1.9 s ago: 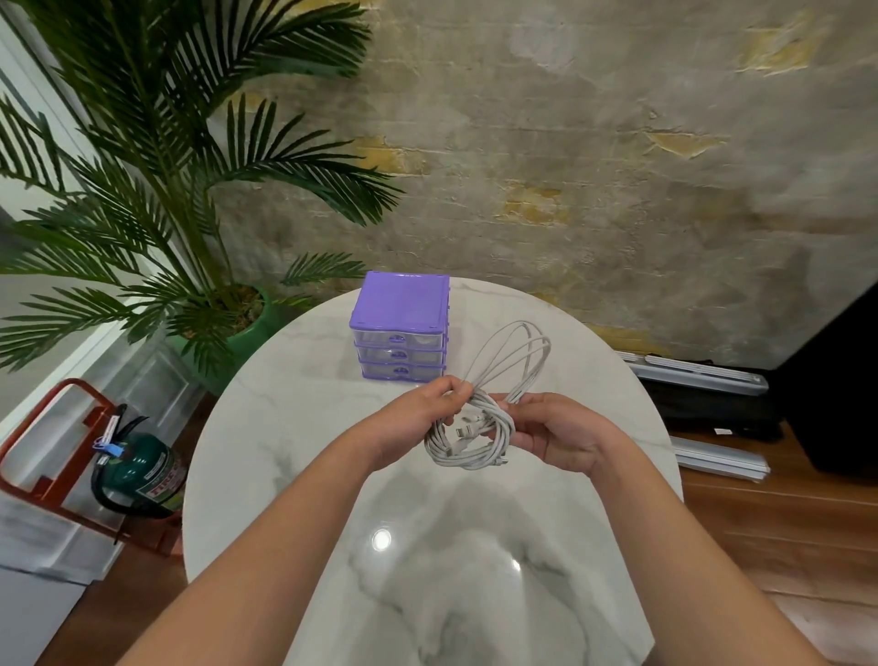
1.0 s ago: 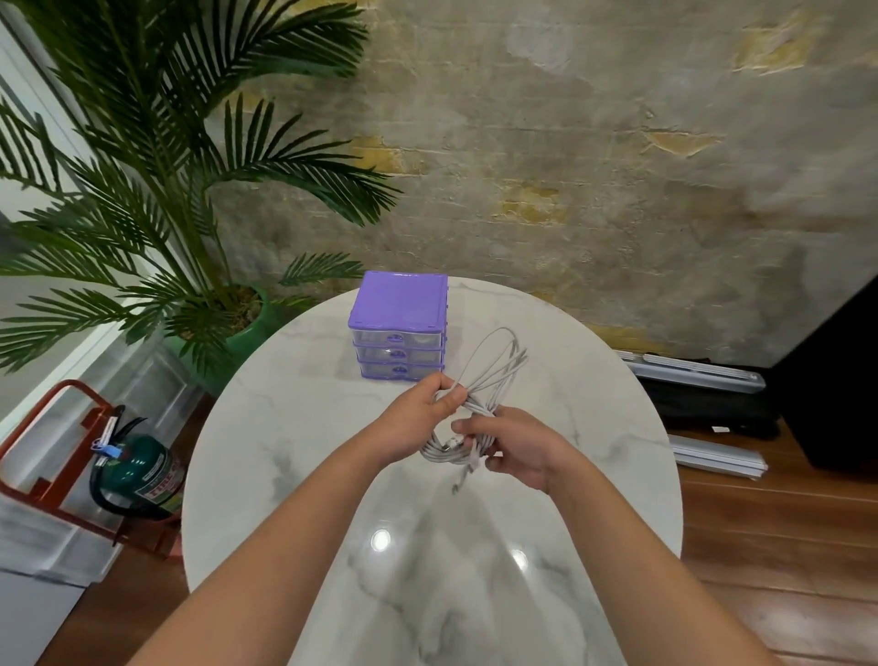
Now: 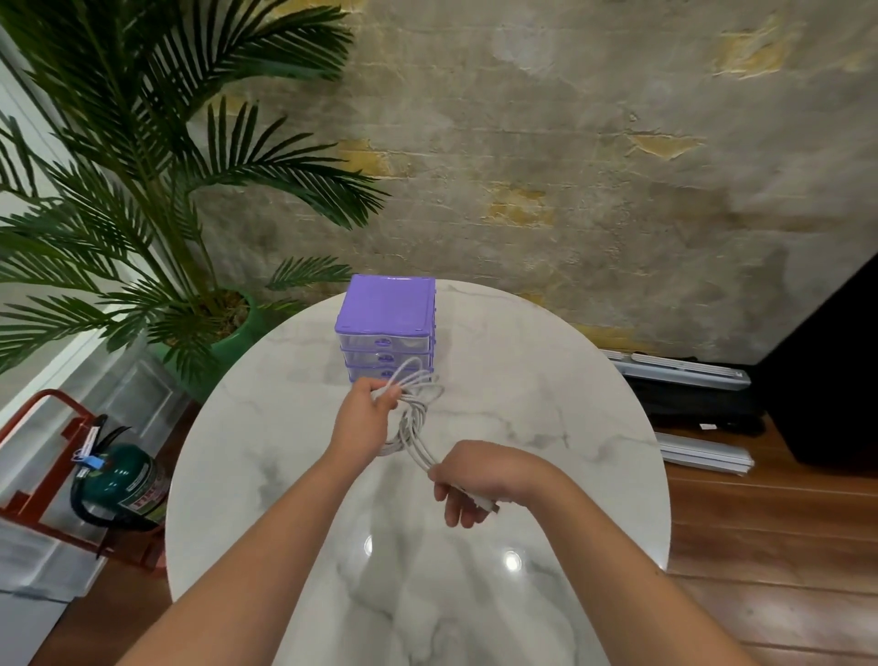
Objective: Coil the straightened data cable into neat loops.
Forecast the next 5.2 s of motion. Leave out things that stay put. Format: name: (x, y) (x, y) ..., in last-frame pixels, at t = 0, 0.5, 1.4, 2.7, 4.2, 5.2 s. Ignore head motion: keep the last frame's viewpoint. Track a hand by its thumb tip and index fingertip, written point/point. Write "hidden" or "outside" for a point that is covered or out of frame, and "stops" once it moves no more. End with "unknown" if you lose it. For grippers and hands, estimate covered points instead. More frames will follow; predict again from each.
white data cable: (412, 416) (433, 398) (403, 372) (419, 392) (432, 403) (436, 457)
left hand: (394, 384)/(391, 388) (413, 376)/(414, 377) (398, 343)/(386, 349) (393, 351)/(400, 364) (406, 362)/(415, 384) (452, 408)/(452, 429)
right hand: (436, 474)/(443, 499) (451, 443)/(456, 405) (441, 428)/(454, 450) (437, 415)/(442, 430) (459, 426)/(460, 424) (470, 404)/(450, 421)

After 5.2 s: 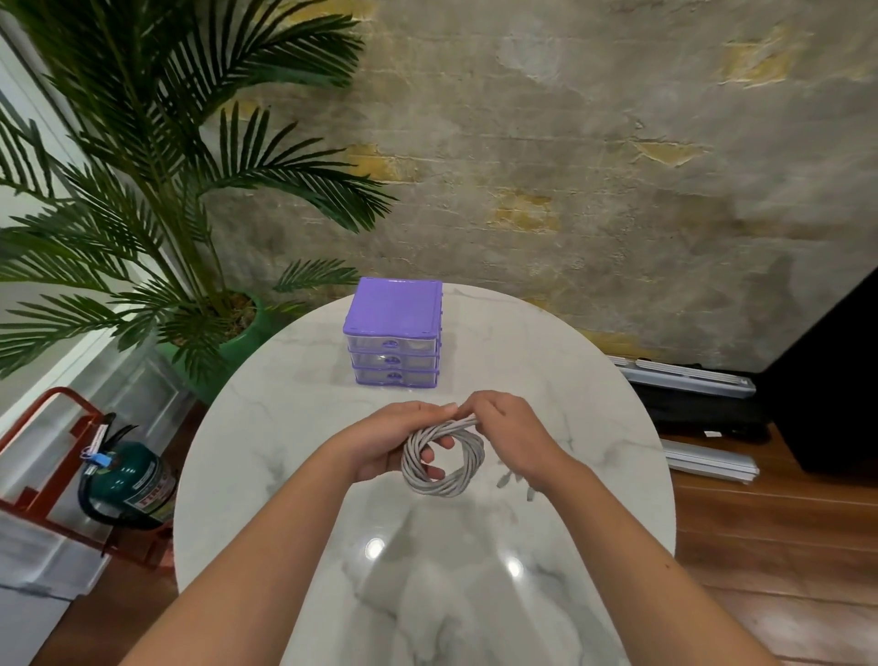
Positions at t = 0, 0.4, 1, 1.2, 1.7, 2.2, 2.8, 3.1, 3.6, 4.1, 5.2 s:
white data cable: (443, 457) (445, 435) (441, 416) (444, 424) (446, 417) (452, 415) (455, 401) (457, 413) (448, 415) (441, 404) (431, 419)
left hand: (460, 409)/(459, 430) (442, 399)/(449, 410) (420, 378)/(441, 393) (424, 387)/(446, 398) (421, 380)/(437, 395) (427, 381)/(445, 408) (429, 369)/(447, 380) (438, 373)/(440, 382) (437, 391)/(421, 380) (420, 379)/(421, 382) (406, 379)/(415, 417)
right hand: (476, 405)/(457, 421) (475, 396)/(468, 410) (472, 425)/(477, 446) (482, 434)/(484, 449) (484, 408)/(472, 410) (461, 416)/(447, 414) (481, 393)/(443, 408) (440, 431)/(440, 432) (431, 438)/(433, 470) (446, 438)/(441, 443) (447, 417)/(458, 399)

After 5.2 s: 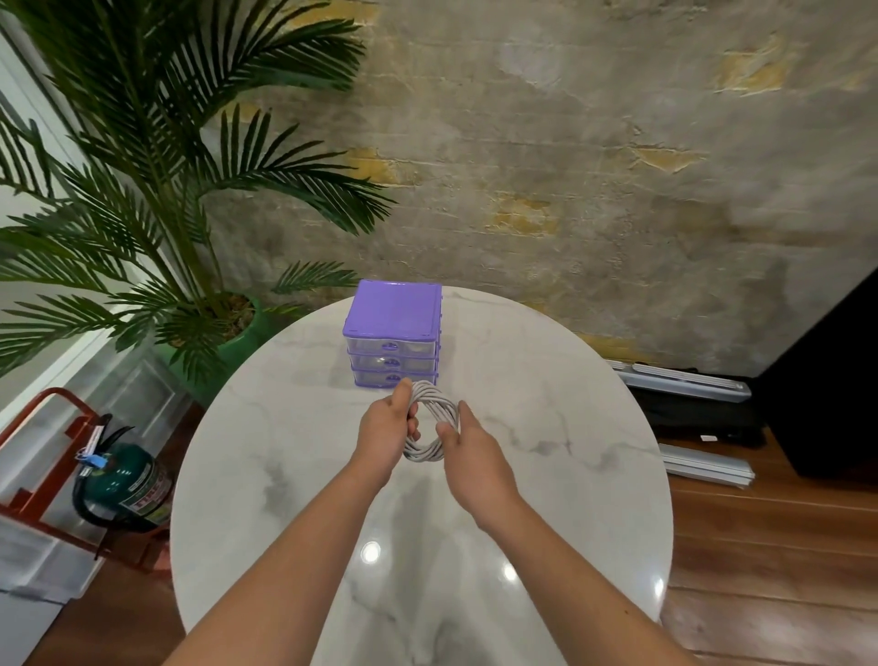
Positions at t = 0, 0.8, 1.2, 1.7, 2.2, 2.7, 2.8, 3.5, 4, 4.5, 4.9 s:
white data cable: (431, 422) (443, 438) (427, 422) (434, 428) (442, 436) (442, 436) (442, 437) (442, 436) (446, 439) stops
left hand: (406, 381)/(416, 420) (434, 391)/(444, 421) (428, 387)/(426, 396) (424, 385)/(437, 402) (436, 393)/(445, 420) (443, 399)/(441, 414) (444, 400)/(441, 419) (443, 394)/(436, 424) (446, 399)/(440, 422) (449, 395)/(433, 422) (439, 391)/(435, 431)
right hand: (447, 419)/(458, 401) (471, 407)/(482, 430) (471, 422)/(469, 438) (455, 428)/(442, 443) (448, 440)/(437, 442) (438, 439)/(428, 444) (437, 439)/(428, 441) (446, 434)/(432, 430) (445, 434)/(437, 439) (450, 437)/(436, 444) (444, 429)/(435, 438)

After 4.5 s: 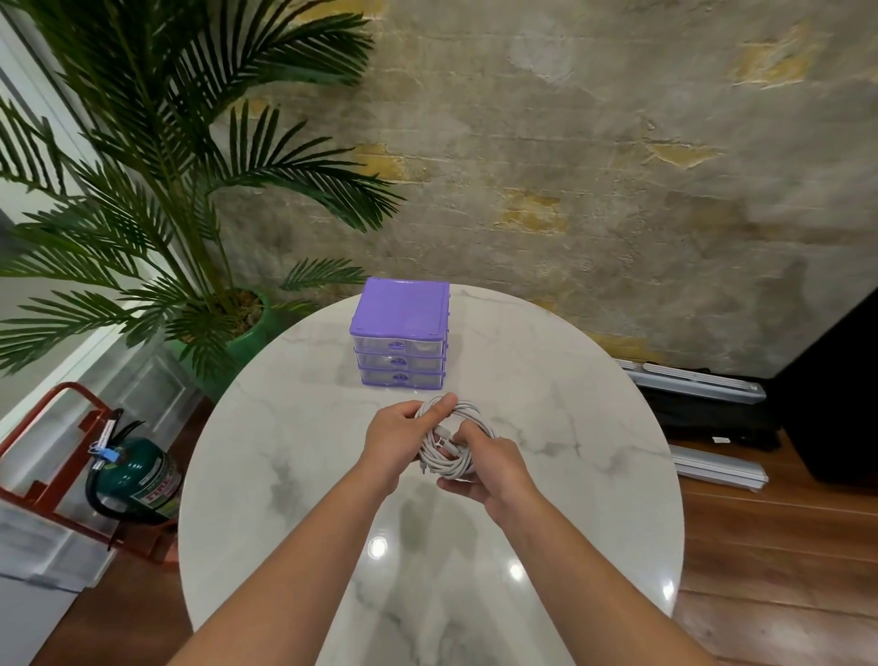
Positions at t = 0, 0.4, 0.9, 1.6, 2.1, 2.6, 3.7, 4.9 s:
white data cable: (451, 438) (455, 443) (452, 435) (455, 436) (451, 433) (430, 420) (448, 428) (446, 439)
left hand: (456, 396)/(439, 423) (445, 392)/(441, 432) (435, 388)/(443, 417) (439, 395)/(433, 413) (438, 389)/(437, 400) (409, 385)/(408, 393) (434, 389)/(433, 399) (458, 453)/(442, 411)
right hand: (456, 439)/(441, 445) (450, 430)/(441, 439) (448, 429)/(440, 437) (439, 444)/(442, 420) (441, 435)/(437, 418) (466, 431)/(438, 426) (454, 429)/(443, 435) (460, 457)/(451, 447)

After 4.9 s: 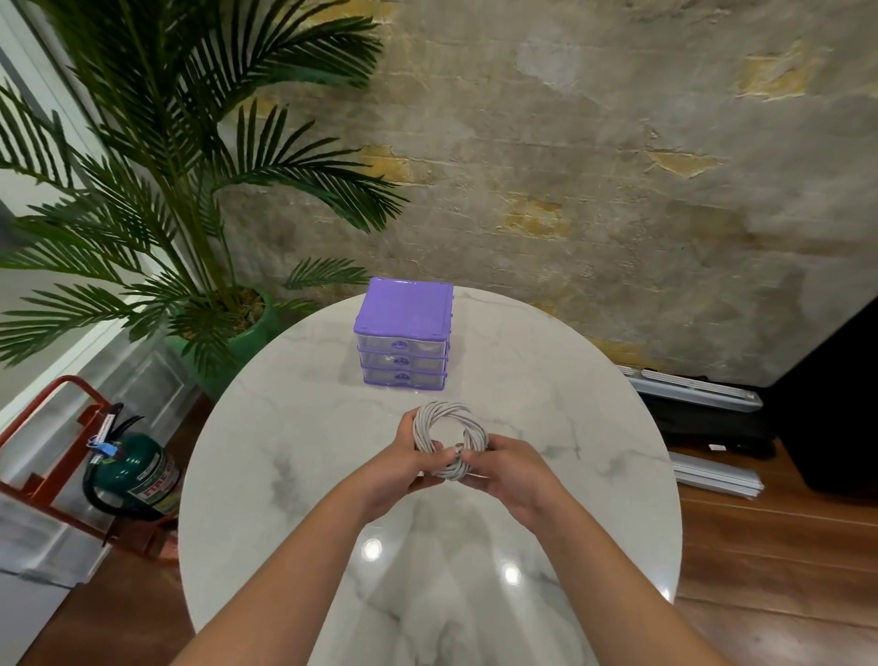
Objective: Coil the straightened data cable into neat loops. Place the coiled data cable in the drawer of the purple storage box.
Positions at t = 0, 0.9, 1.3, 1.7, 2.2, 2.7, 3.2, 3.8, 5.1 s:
white data cable: (449, 438) (413, 480) (409, 483) (409, 486) (406, 485) (406, 485) (406, 485) (406, 485) (404, 473)
clear drawer with purple handle: (402, 378) (402, 378) (402, 378) (402, 378) (402, 378) (404, 375) (400, 391) (399, 412) (398, 415)
left hand: (461, 452)/(446, 411) (412, 485)/(410, 489) (407, 493)/(383, 466) (391, 456)/(387, 464) (375, 325)/(368, 343) (382, 330)/(378, 335) (382, 327)/(375, 336) (383, 326)/(376, 334) (403, 478)/(383, 458)
right hand: (463, 456)/(453, 447) (419, 493)/(419, 486) (419, 492)/(417, 486) (437, 458)/(440, 478) (406, 387)/(405, 391) (402, 380)/(403, 386) (430, 416)/(430, 425) (439, 430)/(443, 411) (408, 479)/(422, 456)

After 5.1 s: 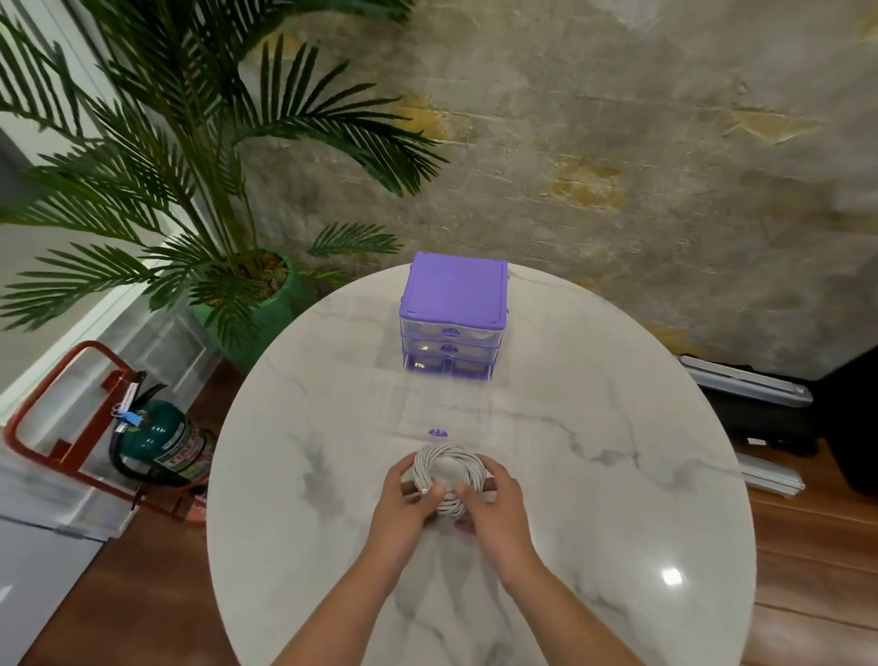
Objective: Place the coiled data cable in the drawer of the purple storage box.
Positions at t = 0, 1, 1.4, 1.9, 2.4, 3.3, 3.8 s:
white data cable: (449, 477) (443, 382) (441, 381) (441, 384) (442, 376) (447, 366) hidden
clear drawer with purple handle: (443, 408) (443, 408) (443, 408) (433, 402) (435, 392) (449, 373) (451, 364)
left hand: (450, 486)/(425, 458) (433, 387)/(421, 381) (425, 371)/(415, 372) (441, 309)/(421, 311) stops
right hand: (453, 484)/(467, 458) (460, 391)/(453, 378) (449, 413)/(441, 392) (432, 431)/(444, 389) (435, 420)/(441, 378) (441, 381)/(511, 363) (476, 366)/(499, 362)

